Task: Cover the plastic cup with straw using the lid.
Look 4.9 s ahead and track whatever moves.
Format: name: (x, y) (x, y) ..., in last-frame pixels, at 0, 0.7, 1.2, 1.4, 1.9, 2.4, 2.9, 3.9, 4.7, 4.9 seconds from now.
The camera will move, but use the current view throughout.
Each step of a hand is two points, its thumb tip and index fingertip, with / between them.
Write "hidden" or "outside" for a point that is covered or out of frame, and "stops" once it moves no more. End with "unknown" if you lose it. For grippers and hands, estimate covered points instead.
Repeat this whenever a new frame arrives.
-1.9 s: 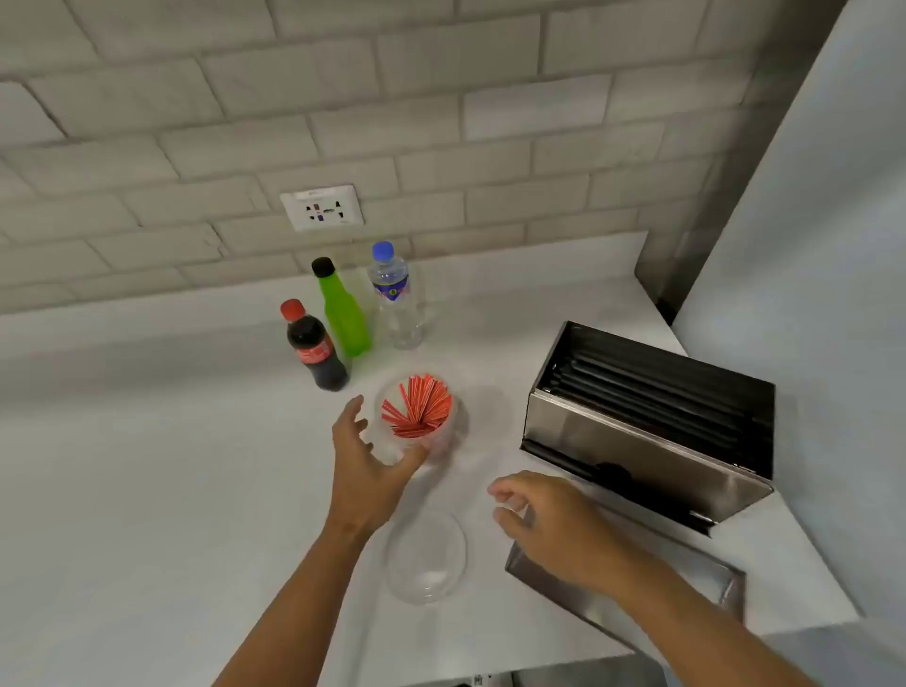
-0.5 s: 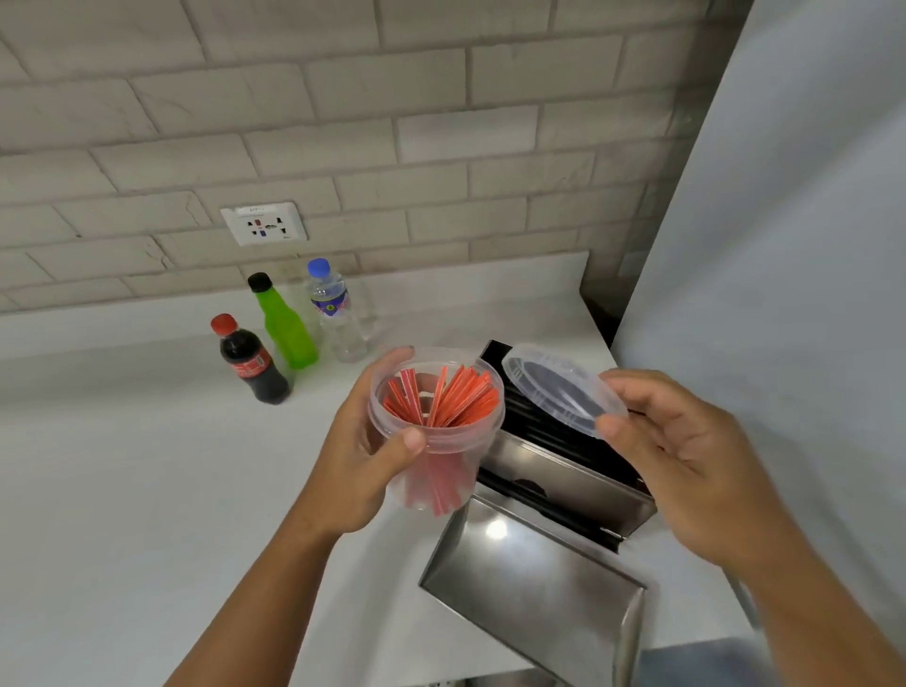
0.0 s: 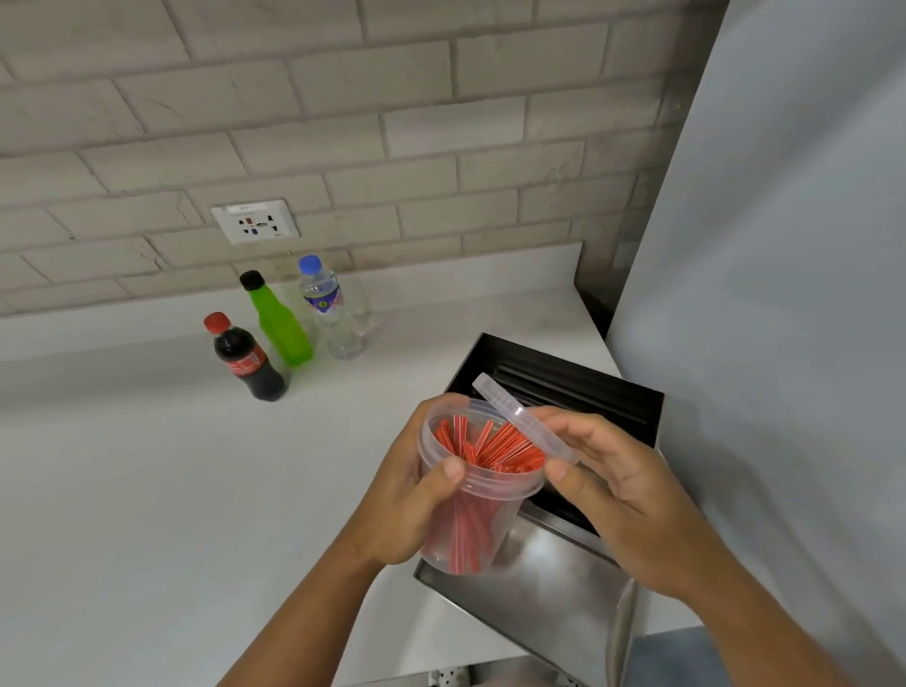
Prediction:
clear plastic cup with red straws: (474, 492) (486, 485) (491, 485) (492, 477) (492, 470) (492, 459) (485, 463) (487, 451) (502, 446) (503, 443)
clear round plastic lid: (524, 418) (515, 408) (508, 417) (508, 409) (509, 398) (501, 387) (494, 388) (496, 380) (542, 401) (543, 401)
left hand: (479, 439)/(478, 409) (477, 435)/(475, 407) (455, 403)/(488, 374) (457, 401)/(475, 368) (461, 386)/(474, 369) (482, 386)/(471, 339) (473, 377)/(469, 359) (453, 370)/(472, 351) (485, 397)/(504, 406) (482, 394)/(504, 401)
right hand: (545, 462)/(527, 424) (531, 468)/(520, 410) (526, 461)/(513, 408) (529, 450)/(511, 397) (525, 434)/(513, 385) (533, 419)/(519, 381) (527, 412)/(513, 380) (529, 409)/(523, 377) (517, 431)/(510, 349) (520, 431)/(508, 349)

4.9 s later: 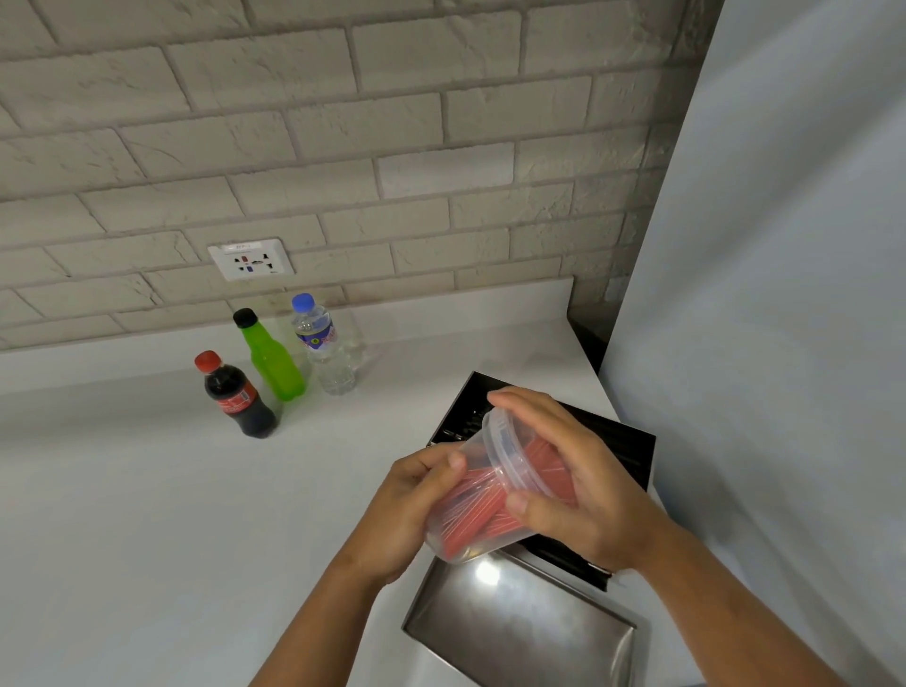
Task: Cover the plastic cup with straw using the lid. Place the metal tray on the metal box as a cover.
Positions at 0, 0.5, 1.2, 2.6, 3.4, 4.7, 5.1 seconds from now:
clear plastic cup with red straws: (490, 494) (495, 480) (501, 472) (496, 477) (363, 479) (323, 506) (323, 506)
clear round plastic lid: (527, 456) (541, 450) (548, 453) (524, 457) (365, 467) (311, 488) (311, 488)
left hand: (468, 444)/(492, 447) (465, 449)/(467, 434) (473, 434)/(474, 427) (447, 432)/(476, 451) (309, 456)/(330, 436) (351, 482)/(360, 485) (443, 549)/(435, 527)
right hand: (505, 484)/(494, 396) (515, 468)/(511, 388) (531, 445)/(525, 381) (523, 430)/(510, 382) (409, 458)/(387, 444) (472, 544)/(469, 530) (579, 590)/(572, 564)

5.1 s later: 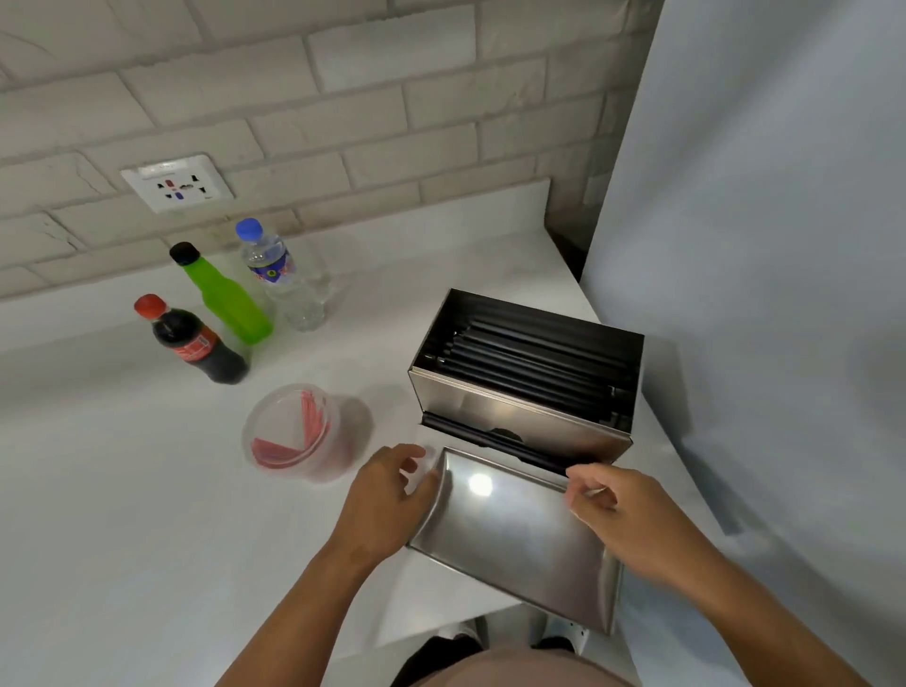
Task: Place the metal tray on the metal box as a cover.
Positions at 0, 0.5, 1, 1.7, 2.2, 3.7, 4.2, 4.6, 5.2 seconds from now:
shiny metal tray: (517, 535) (516, 535) (445, 514) (436, 399) (439, 317) (522, 347) (525, 347) (523, 355) (535, 355)
left hand: (435, 468)/(425, 449) (416, 477)/(424, 506) (313, 457)/(344, 462) (312, 359)/(340, 366) (222, 302)/(323, 277) (425, 337)/(417, 370) (467, 368)/(451, 314) (462, 373)/(449, 321) (475, 374)/(451, 309)
right hand: (570, 489)/(562, 466) (572, 510)/(560, 486) (554, 475)/(534, 459) (538, 448)/(518, 409) (575, 360)/(562, 359) (599, 342)/(619, 363) (600, 349)/(620, 347) (608, 363)/(622, 334) (624, 386)/(637, 319)

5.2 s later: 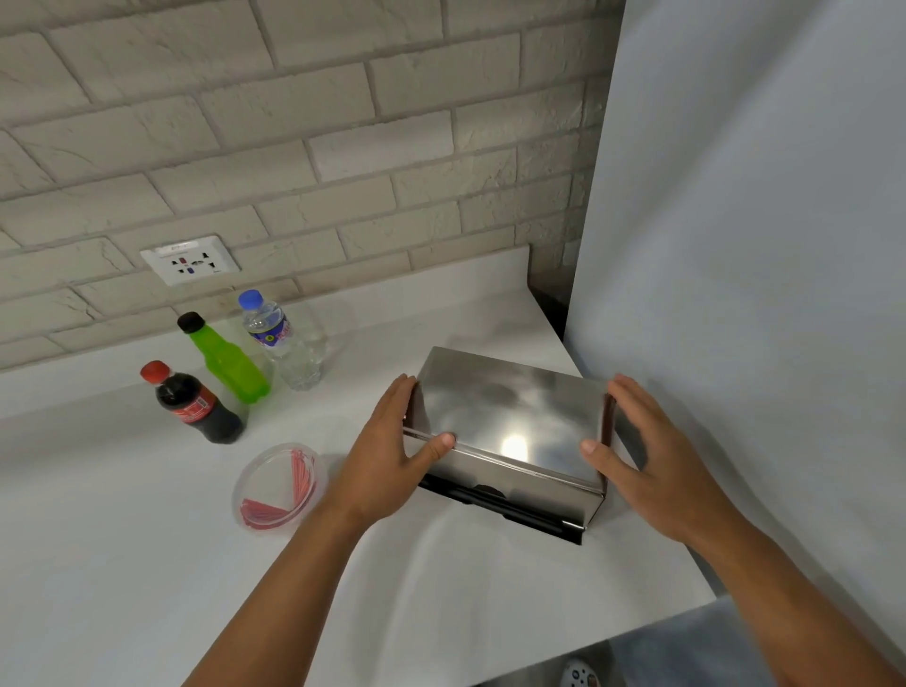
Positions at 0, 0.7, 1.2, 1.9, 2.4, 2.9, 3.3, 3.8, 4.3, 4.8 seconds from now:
shiny metal tray: (510, 414) (503, 414) (508, 414) (508, 413) (506, 414) (509, 417) (514, 412) (503, 409) (504, 413) (491, 407)
left hand: (454, 433)/(432, 372) (535, 481)/(541, 439) (537, 481)/(544, 441) (550, 477)/(545, 441) (526, 414)/(525, 384) (437, 397)/(443, 367) (417, 398)/(423, 364) (419, 399)/(416, 368) (413, 423)/(398, 391) (425, 446)/(382, 412)
right hand: (592, 443)/(606, 378) (590, 494)/(579, 447) (595, 498)/(584, 451) (593, 493)/(584, 453) (580, 426)/(584, 389) (515, 415)/(514, 384) (454, 391)/(451, 354) (526, 440)/(557, 383) (560, 430)/(600, 375) (537, 426)/(580, 362)

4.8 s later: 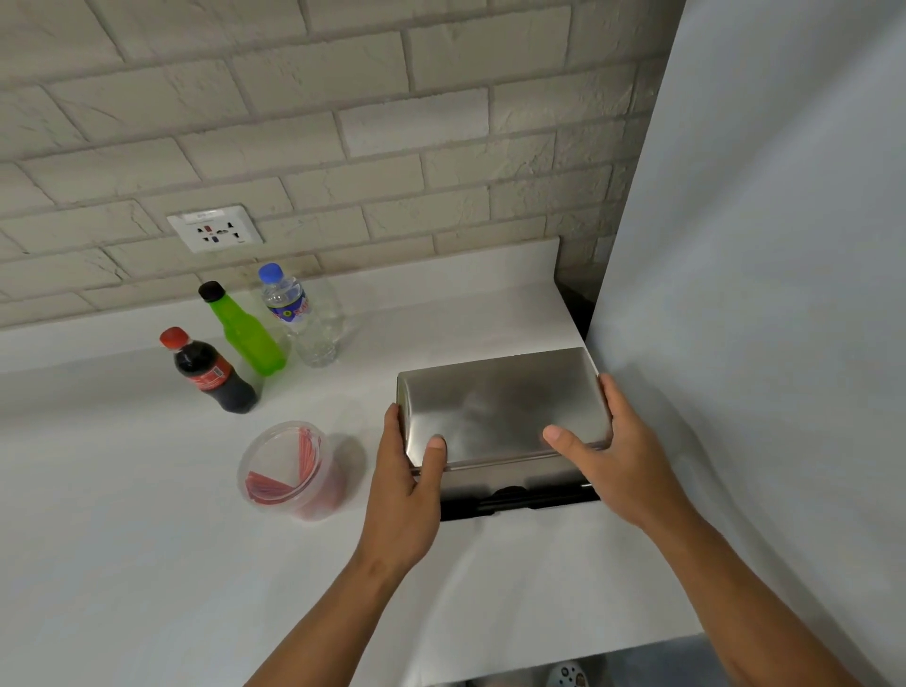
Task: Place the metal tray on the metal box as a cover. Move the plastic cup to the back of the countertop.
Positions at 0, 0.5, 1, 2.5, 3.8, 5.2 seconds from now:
clear plastic cup with red straws: (292, 470) (292, 470) (292, 470) (292, 470) (292, 453) (364, 322)
clear round plastic lid: (280, 462) (280, 462) (280, 462) hidden (312, 448) (376, 307)
shiny metal tray: (503, 407) (492, 339) (491, 282) (490, 258) stops
metal straw dispenser box: (505, 465) (498, 384) (494, 325) (492, 300) stops
left hand: (431, 439)/(391, 400) (430, 363)/(401, 337) (437, 304)/(420, 284) (422, 313)/(411, 295) (293, 487)/(290, 413) (364, 327)/(340, 297)
right hand: (550, 432)/(602, 368) (533, 349)/(579, 305) (526, 290)/(560, 260) (519, 306)/(550, 271) (325, 480)/(337, 428) (386, 331)/(391, 307)

